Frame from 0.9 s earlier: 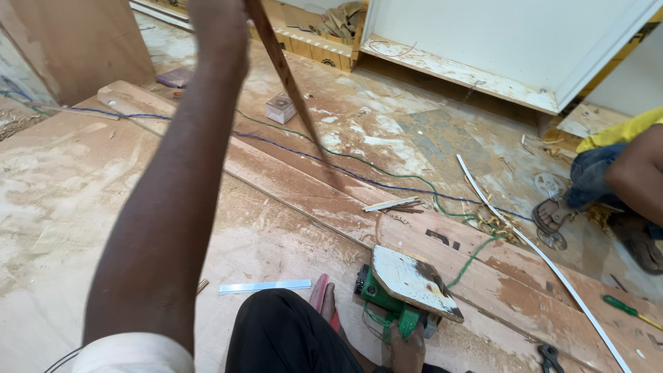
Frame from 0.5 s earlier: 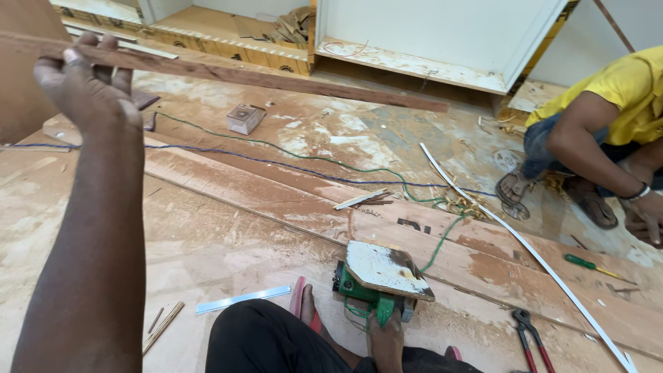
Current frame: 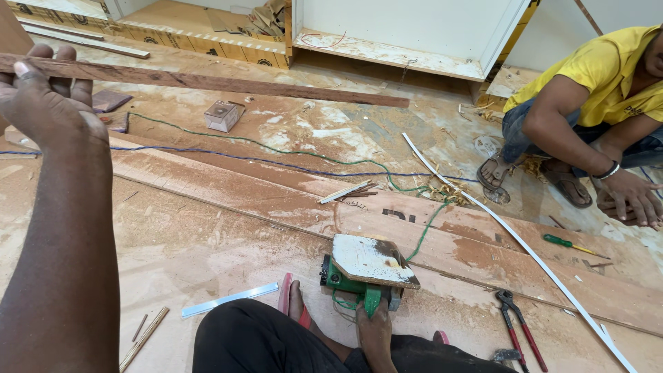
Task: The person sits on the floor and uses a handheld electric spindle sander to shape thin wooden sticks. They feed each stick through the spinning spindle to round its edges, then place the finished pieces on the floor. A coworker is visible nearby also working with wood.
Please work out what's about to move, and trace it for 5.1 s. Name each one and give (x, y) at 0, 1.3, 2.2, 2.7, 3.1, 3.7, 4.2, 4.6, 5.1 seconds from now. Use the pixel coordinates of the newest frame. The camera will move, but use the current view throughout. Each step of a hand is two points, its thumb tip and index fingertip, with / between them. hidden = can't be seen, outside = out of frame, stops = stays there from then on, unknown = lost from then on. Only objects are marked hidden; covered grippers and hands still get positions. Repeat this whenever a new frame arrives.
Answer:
long thin reddish-brown wooden strip: (192, 82) hidden (228, 267) (245, 281) (232, 281) (350, 109) (555, 128) (640, 136) (421, 112)
left hand: (17, 70)/(15, 58) (245, 184)/(256, 171) (230, 292)/(220, 265) (200, 318)/(202, 307) (220, 330)/(223, 316) (358, 166)/(327, 142) outside outside (464, 195)/(469, 194)
right hand: (361, 305)/(372, 304) (344, 329)/(354, 332) (360, 360)/(354, 324) (372, 343)/(371, 314) (361, 340)/(358, 313) (480, 192)/(466, 172) (615, 29)/outside outside (484, 218)/(491, 230)

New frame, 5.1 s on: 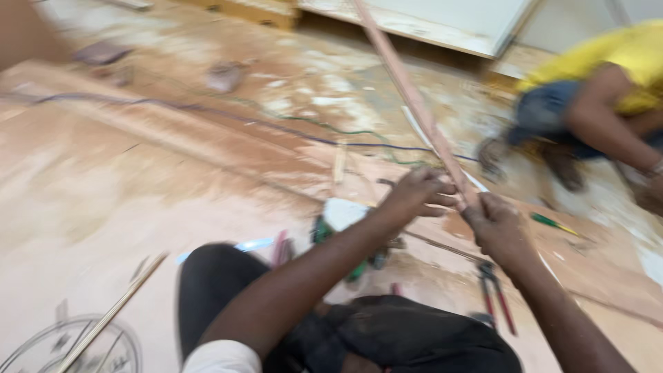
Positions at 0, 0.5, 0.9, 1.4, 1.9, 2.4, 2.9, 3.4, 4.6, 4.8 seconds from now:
long thin reddish-brown wooden strip: (409, 93) outside (48, 258) (81, 279) (89, 278) outside outside outside hidden hidden
wooden-handled hammer: (482, 320) (482, 320) (482, 320) (482, 320) (482, 320) (482, 320) (482, 320) (482, 320) (482, 320) (481, 337)
left hand: (443, 179)/(449, 179) (99, 327)/(68, 315) outside outside outside outside outside outside (290, 307)/(285, 304) (287, 274)/(287, 273)
right hand: (459, 203)/(465, 215) (213, 227)/(229, 212) (196, 244)/(209, 236) (208, 259)/(216, 255) (200, 278)/(197, 277) outside outside outside (484, 235)/(486, 227) (477, 362)/(484, 358)

